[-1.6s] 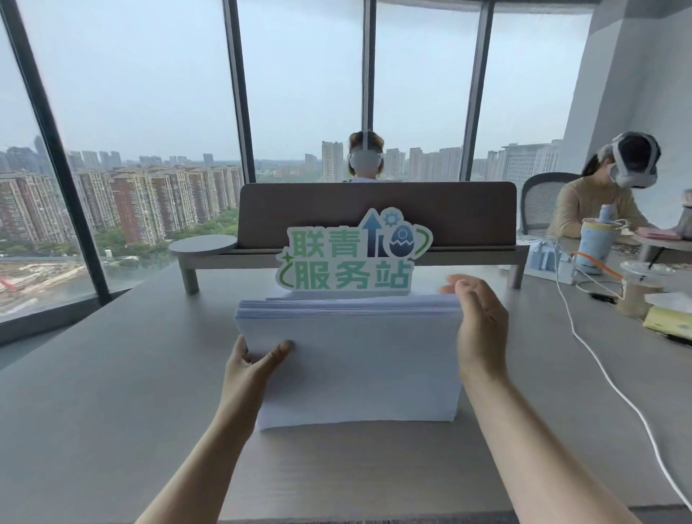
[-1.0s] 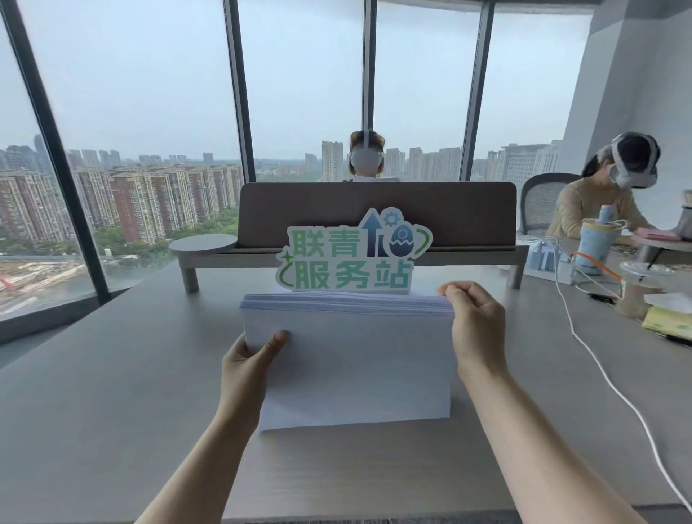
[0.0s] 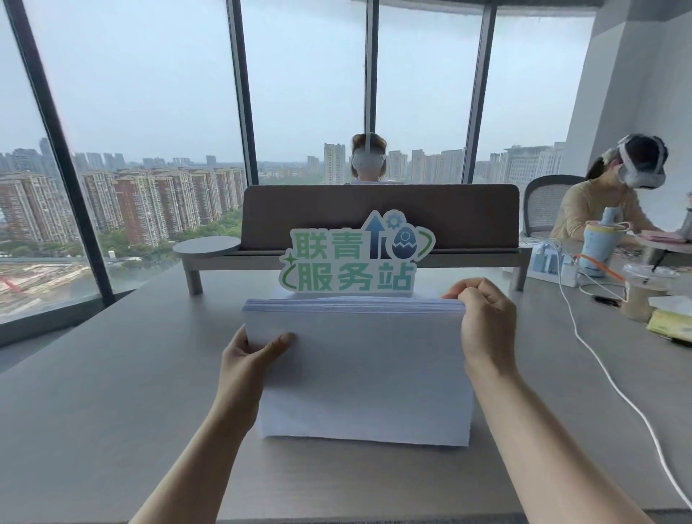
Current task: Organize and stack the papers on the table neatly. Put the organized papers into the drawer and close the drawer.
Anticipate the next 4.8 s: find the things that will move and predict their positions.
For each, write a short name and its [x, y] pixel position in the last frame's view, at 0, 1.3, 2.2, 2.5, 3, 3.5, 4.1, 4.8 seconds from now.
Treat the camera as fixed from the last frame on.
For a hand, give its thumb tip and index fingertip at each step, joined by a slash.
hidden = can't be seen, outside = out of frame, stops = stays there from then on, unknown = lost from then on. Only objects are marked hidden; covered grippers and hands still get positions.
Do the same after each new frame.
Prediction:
stack of white paper: [360, 372] [359, 371] [355, 353] [357, 352] [347, 361] [344, 369] [346, 359] [151, 406]
left hand: [296, 342]/[286, 324] [299, 354]/[289, 335] [299, 377]/[289, 365] [295, 375]/[287, 368] [287, 392]/[279, 379] [281, 378]/[275, 361] [288, 384]/[279, 378] [66, 455]/[58, 450]
right hand: [463, 300]/[448, 298] [460, 287]/[446, 290] [415, 374]/[417, 356] [412, 365]/[416, 353] [409, 376]/[408, 361] [404, 383]/[403, 368] [404, 393]/[403, 378] [252, 390]/[249, 374]

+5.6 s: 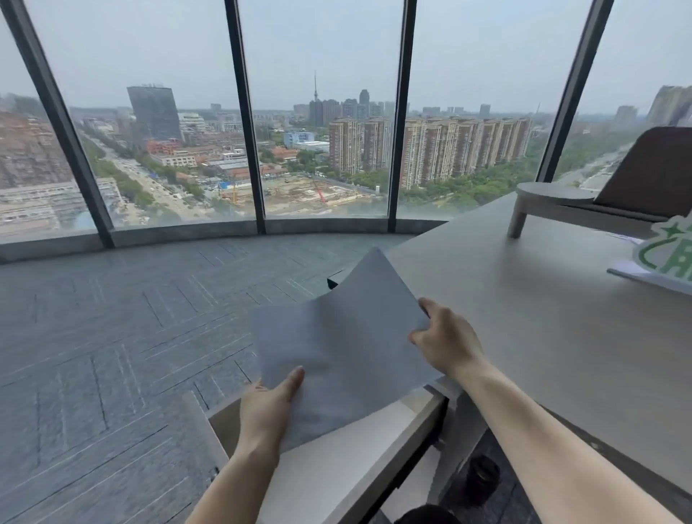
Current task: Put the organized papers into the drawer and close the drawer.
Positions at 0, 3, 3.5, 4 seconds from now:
stack of white paper: [341, 351] [318, 452] [373, 388] [373, 388]
grey cabinet drawer: [324, 459] [324, 459] [328, 443] [321, 447]
right hand: [419, 333]/[409, 318] [366, 396]/[367, 393] [267, 420]/[262, 435] [199, 495]/[187, 516]

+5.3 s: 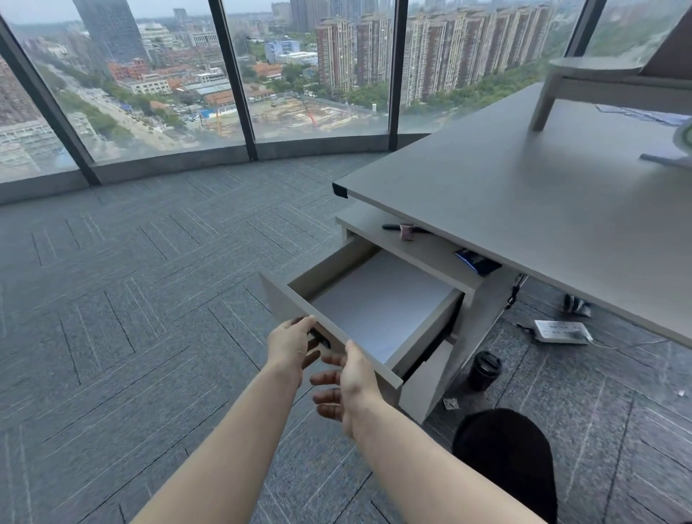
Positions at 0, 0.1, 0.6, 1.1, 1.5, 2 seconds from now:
grey cabinet drawer: [365, 308] [367, 305] [384, 287] [392, 283] [392, 278] [393, 276]
left hand: [316, 319]/[318, 321] [325, 311]/[327, 313] [368, 278]/[363, 282] [376, 277]/[381, 266] [382, 276]/[385, 263] [382, 273]/[387, 260]
right hand: [348, 340]/[320, 361] [361, 335]/[333, 354] [419, 308]/[393, 323] [451, 294]/[429, 304] [450, 300]/[440, 302] [453, 298]/[442, 300]

